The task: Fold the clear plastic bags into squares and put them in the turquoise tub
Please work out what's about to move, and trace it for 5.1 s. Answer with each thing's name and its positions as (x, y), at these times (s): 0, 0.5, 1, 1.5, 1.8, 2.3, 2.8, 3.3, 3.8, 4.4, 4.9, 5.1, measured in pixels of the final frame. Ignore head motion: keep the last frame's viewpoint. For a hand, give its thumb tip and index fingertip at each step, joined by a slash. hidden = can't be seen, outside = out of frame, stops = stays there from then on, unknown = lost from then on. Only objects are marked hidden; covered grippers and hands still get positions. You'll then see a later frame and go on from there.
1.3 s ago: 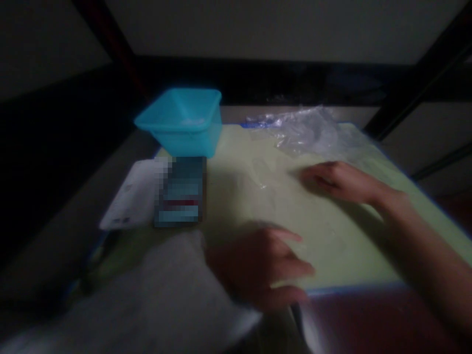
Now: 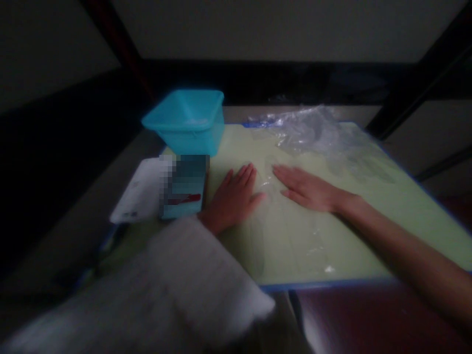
left hand: (262, 195)/(257, 173) (277, 220)/(279, 191) (278, 221)/(272, 185) (276, 219)/(270, 183) (292, 250)/(286, 198) (270, 246)/(276, 207) (256, 207)/(263, 190) (260, 215)/(262, 183) (262, 185)/(271, 200) (263, 186)/(273, 203) (261, 188)/(277, 202) (260, 184)/(278, 200)
right hand: (283, 194)/(273, 173) (286, 194)/(276, 171) (285, 207)/(276, 172) (286, 208)/(276, 173) (284, 208)/(276, 174) (281, 208)/(274, 176) (285, 206)/(278, 169) (289, 204)/(274, 176) (299, 184)/(289, 196) (305, 274)/(311, 269) (304, 266)/(312, 269) (309, 264)/(315, 267)

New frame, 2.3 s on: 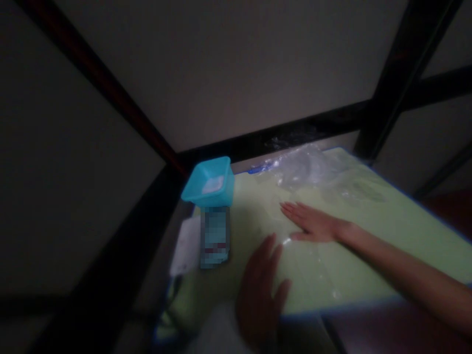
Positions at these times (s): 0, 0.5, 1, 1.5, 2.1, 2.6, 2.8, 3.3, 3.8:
clear plastic glove-shaped bag: (299, 250) (297, 249) (292, 248) (291, 246) (288, 247) (288, 250) (287, 250) (284, 247) (283, 235)
left hand: (284, 279)/(281, 247) (270, 244)/(274, 227) (274, 251)/(271, 223) (269, 228)/(281, 236) (270, 228)/(283, 239) (269, 230)/(285, 238) (268, 228)/(285, 236) (269, 228)/(290, 240) (276, 253)/(291, 244)
right hand: (291, 241)/(281, 212) (294, 240)/(282, 207) (293, 240)/(278, 217) (297, 222)/(293, 232) (321, 302)/(325, 296) (318, 294)/(325, 297) (322, 292)/(326, 294) (315, 282)/(317, 282) (306, 240)/(308, 239)

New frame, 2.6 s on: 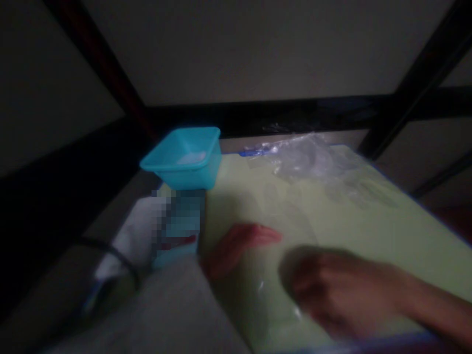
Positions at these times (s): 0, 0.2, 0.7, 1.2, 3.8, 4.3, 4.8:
clear plastic glove-shaped bag: (282, 256) (281, 255) (278, 251) (280, 235) (280, 223) stops
left hand: (260, 226)/(279, 238) (259, 223)/(279, 236) (262, 222)/(286, 243) (270, 260)/(287, 247) unknown
right hand: (317, 321)/(326, 326) (322, 319)/(330, 324) (319, 306)/(324, 308) (315, 245)/(315, 244) (304, 227)/(291, 198) stops

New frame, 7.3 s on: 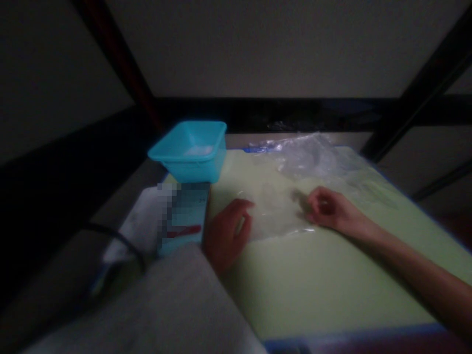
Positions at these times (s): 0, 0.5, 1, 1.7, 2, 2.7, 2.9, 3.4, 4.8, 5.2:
left hand: (249, 218)/(256, 210) (255, 229)/(262, 226) (256, 230)/(262, 228) (247, 222)/(252, 204) (248, 220)/(252, 201) (251, 222)/(252, 202) (251, 222)/(251, 202) (251, 222)/(250, 203) (268, 250)/(272, 212) (283, 288)/(283, 234)
right hand: (305, 219)/(312, 207) (306, 227)/(315, 213) (308, 229)/(308, 210) (306, 209)/(304, 205) (303, 213)/(293, 203) (300, 218)/(290, 205) (300, 219)/(291, 206) (301, 219)/(291, 205) (303, 247)/(287, 206) (304, 289)/(282, 231)

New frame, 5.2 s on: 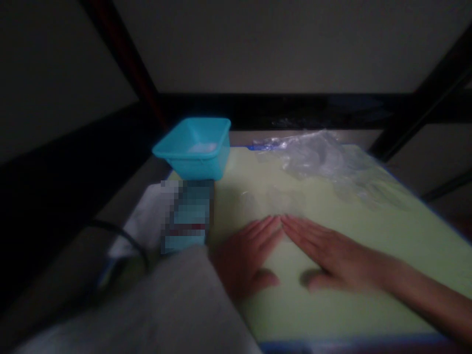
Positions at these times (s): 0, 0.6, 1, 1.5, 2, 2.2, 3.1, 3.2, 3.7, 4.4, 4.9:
left hand: (287, 288)/(287, 234) (285, 287)/(290, 238) (277, 231)/(277, 205) (276, 234)/(274, 207) (275, 235)/(268, 205) (276, 235)/(268, 204) (283, 255)/(278, 215) unknown
right hand: (308, 290)/(286, 230) (308, 267)/(287, 222) (283, 232)/(271, 205) (280, 239)/(274, 205) (281, 240)/(279, 201) (282, 240)/(280, 200) (286, 238)/(280, 202) (289, 237)/(282, 201) (299, 235)/(291, 202) (323, 240)/(320, 241) (319, 237)/(326, 246)

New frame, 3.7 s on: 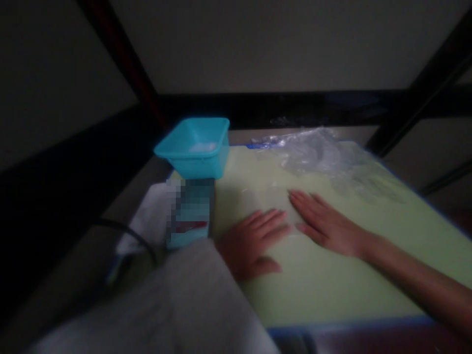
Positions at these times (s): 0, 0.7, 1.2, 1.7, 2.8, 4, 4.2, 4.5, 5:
clear plastic glove-shaped bag: (279, 206) (281, 212) (280, 213) (281, 212) (281, 207) (318, 257) (308, 255) (289, 243) (286, 242)
left hand: (286, 275)/(294, 231) (264, 254)/(265, 232) (262, 248)/(261, 236) (263, 247)/(262, 235) (261, 232)/(263, 229) (261, 248)/(268, 251) (262, 222)/(259, 236) (257, 214)/(249, 220) (245, 203)/(243, 184)
right hand: (299, 229)/(290, 197) (321, 232)/(319, 234) (318, 230)/(325, 239) (319, 233)/(318, 236) (316, 213)/(312, 217) (384, 233)/(386, 242) (355, 218)/(359, 230) (314, 212)/(321, 217) (316, 197)/(312, 199)

